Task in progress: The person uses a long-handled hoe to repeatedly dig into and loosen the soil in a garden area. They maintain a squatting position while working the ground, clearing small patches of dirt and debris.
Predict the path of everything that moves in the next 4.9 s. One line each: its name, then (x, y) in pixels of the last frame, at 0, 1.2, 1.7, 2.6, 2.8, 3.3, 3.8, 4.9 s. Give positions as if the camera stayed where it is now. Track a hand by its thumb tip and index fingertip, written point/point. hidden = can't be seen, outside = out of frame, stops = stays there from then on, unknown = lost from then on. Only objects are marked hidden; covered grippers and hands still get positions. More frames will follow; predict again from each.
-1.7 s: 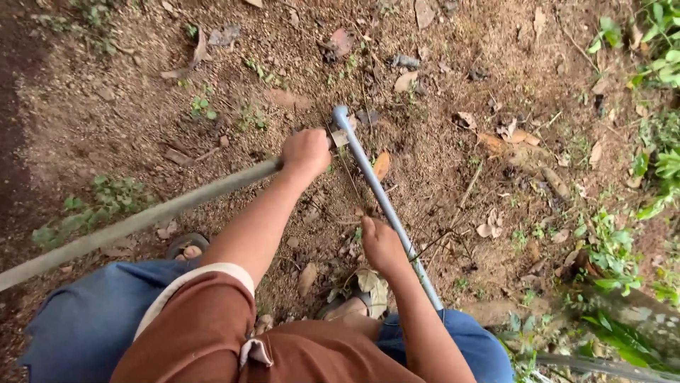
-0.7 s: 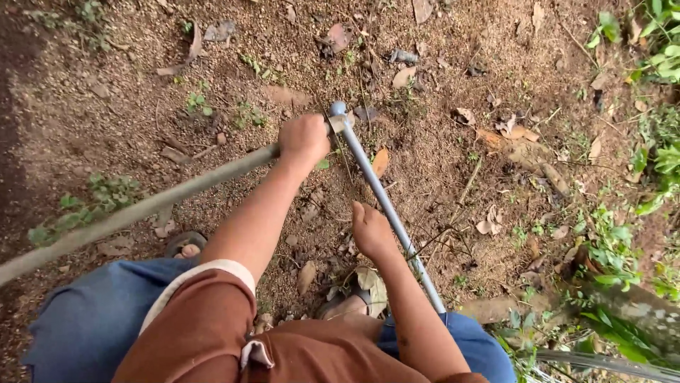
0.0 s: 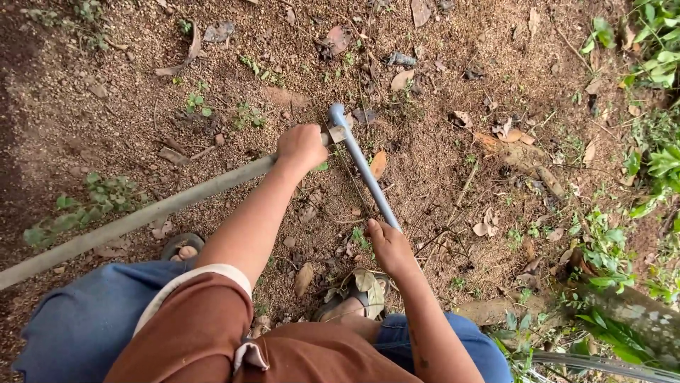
long dirty grey pipe: (159, 210) (166, 201) (160, 204) (163, 219) (156, 220) (160, 218) (161, 215) (154, 224)
thin hacksaw blade: (354, 183) (347, 182) (347, 172) (344, 162) (341, 168) (347, 184) (346, 176) (343, 159)
left hand: (319, 146)/(316, 147) (313, 141)/(308, 143) (310, 137)/(307, 140) (329, 159)/(325, 165) (318, 150)/(315, 158) (320, 152)/(316, 159) (317, 150)/(317, 159) (323, 156)/(325, 159)
right hand: (369, 222)/(361, 239) (367, 221)/(361, 225) (365, 215)/(356, 230) (352, 195)/(342, 217) (351, 195)/(346, 223) (360, 218)/(353, 241) (358, 215)/(352, 237) (351, 193)/(348, 212)

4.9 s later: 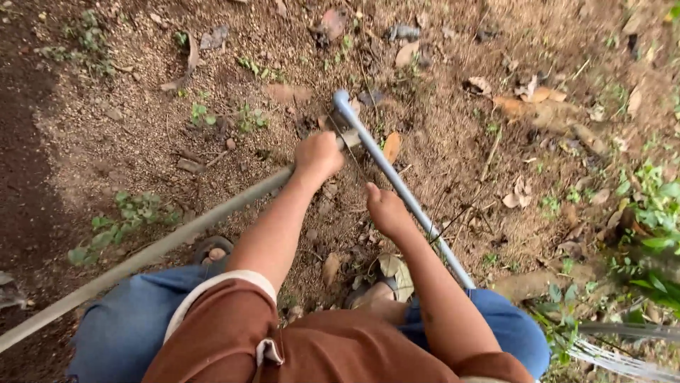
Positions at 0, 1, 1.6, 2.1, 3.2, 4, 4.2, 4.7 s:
thin hacksaw blade: (351, 152) (360, 175) (348, 151) (349, 164) (350, 169) (357, 183) (345, 160) (348, 174)
left hand: (331, 151)/(333, 154) (331, 152)/(332, 159) (332, 155)/(332, 160) (330, 156)/(330, 162) (320, 146)/(319, 152) (312, 146)/(316, 146) (321, 158)/(324, 155) (314, 149)/(317, 150)
right hand: (361, 185)/(362, 205) (379, 211)/(375, 229) (365, 183)/(362, 203) (363, 196)/(360, 216) (367, 201)/(366, 214) (373, 220)/(369, 233) (355, 191)/(353, 210) (367, 205)/(360, 219)

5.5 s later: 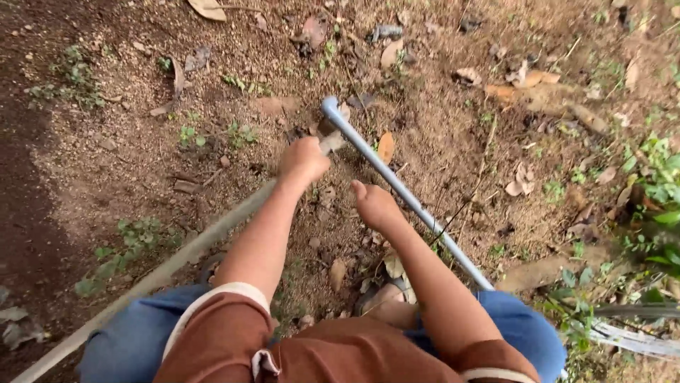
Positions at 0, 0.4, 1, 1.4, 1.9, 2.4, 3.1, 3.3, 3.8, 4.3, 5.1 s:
long dirty grey pipe: (183, 257) (183, 258) (186, 252) (186, 251) (192, 244) (188, 242) (43, 367) (48, 364) (61, 350) (93, 321) (179, 244)
thin hacksaw blade: (338, 157) (333, 155) (353, 180) (352, 181) (354, 177) (357, 180) (363, 171) (361, 167) (365, 166) (355, 174) (348, 170)
left hand: (317, 160)/(320, 162) (316, 166)/(317, 162) (315, 161)/(317, 156) (311, 158)/(315, 156) (313, 161)/(313, 156) (325, 142)/(316, 148) (337, 124)/(314, 155) (340, 124)/(312, 155) (339, 126)/(312, 154) (322, 160)/(314, 156) (311, 153)/(312, 150)
right hand: (353, 183)/(352, 204) (347, 181)/(348, 197) (375, 213)/(371, 226) (372, 213)/(369, 227) (380, 204)/(378, 222) (370, 214)/(377, 219) (369, 196)/(383, 207) (369, 194)/(382, 205) (370, 191)/(383, 209) (372, 198)/(366, 209) (362, 200)/(362, 215)

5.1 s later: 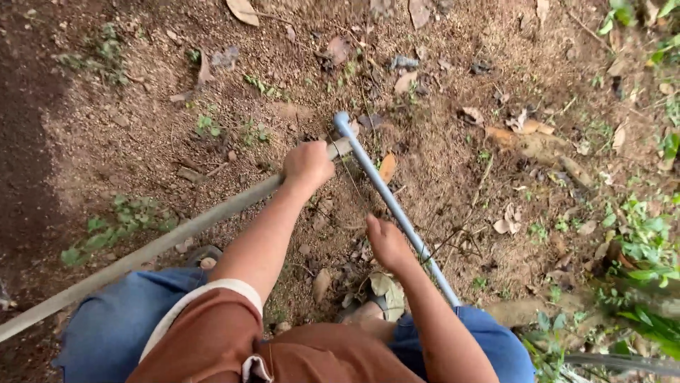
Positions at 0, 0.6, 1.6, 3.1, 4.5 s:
thin hacksaw blade: (355, 186) (343, 163) (351, 175) (360, 200) (348, 174)
right hand: (365, 217)/(361, 232) (351, 191)/(351, 210) (363, 205)/(359, 224) (380, 238)/(374, 253) (364, 207)/(362, 226)

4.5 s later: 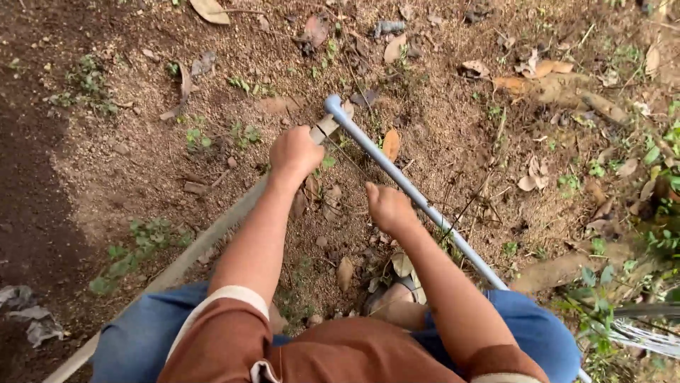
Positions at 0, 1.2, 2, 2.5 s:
long dirty grey pipe: (197, 249) (203, 263) (210, 257) (191, 246)
left hand: (314, 152)/(312, 147) (323, 168)/(326, 166) (325, 177)/(325, 168) (327, 140)/(323, 159)
right hand: (365, 185)/(368, 205) (347, 177)/(356, 199) (370, 210)/(373, 231) (397, 181)/(398, 199)

